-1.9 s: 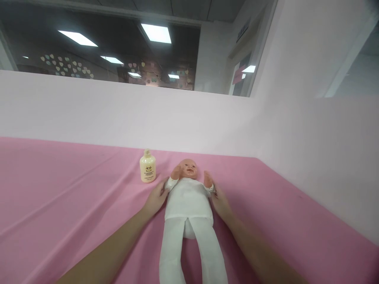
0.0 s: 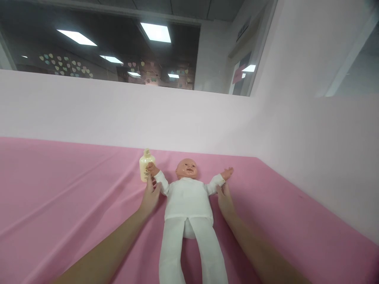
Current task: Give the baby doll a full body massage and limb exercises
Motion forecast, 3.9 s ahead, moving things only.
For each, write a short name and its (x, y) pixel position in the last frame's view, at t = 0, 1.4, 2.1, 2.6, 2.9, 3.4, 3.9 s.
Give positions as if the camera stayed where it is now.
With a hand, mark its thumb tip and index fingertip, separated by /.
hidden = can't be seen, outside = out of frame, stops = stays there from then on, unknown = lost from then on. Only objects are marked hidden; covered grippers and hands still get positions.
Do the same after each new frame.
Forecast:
left hand: (161, 181)/(155, 170) (161, 185)/(157, 169) (166, 192)/(172, 177) (172, 188)/(171, 177) (166, 184)/(159, 177) (163, 186)/(166, 172) (165, 189)/(172, 177)

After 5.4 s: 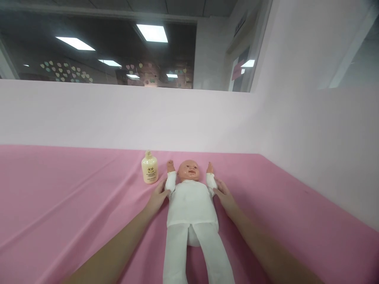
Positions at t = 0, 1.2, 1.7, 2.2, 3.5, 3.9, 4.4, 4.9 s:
right hand: (214, 188)/(214, 178) (214, 186)/(218, 175) (213, 188)/(215, 178) (213, 189)/(213, 182) (213, 193)/(215, 190) (215, 187)/(216, 180) (215, 188)/(212, 185) (214, 191)/(213, 183)

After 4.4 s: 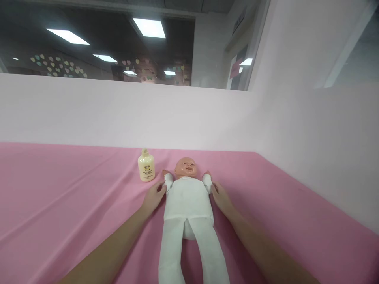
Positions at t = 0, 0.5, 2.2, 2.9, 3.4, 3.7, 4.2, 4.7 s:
right hand: (212, 185)/(208, 182) (210, 188)/(210, 180) (210, 186)/(209, 180) (208, 185)/(208, 177) (209, 187)/(209, 177) (209, 187)/(208, 177) (209, 187)/(212, 172) (211, 185)/(210, 179)

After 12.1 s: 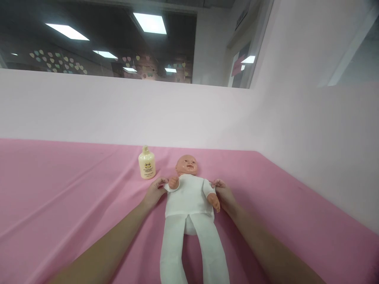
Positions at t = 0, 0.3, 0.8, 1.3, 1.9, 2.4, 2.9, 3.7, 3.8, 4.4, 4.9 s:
right hand: (212, 189)/(215, 186) (212, 189)/(213, 185) (212, 183)/(210, 178) (213, 181)/(216, 176) (210, 184)/(206, 181) (210, 185)/(209, 176) (211, 187)/(212, 179) (209, 184)/(209, 177) (209, 184)/(210, 177) (209, 185)/(210, 175) (208, 187)/(209, 176)

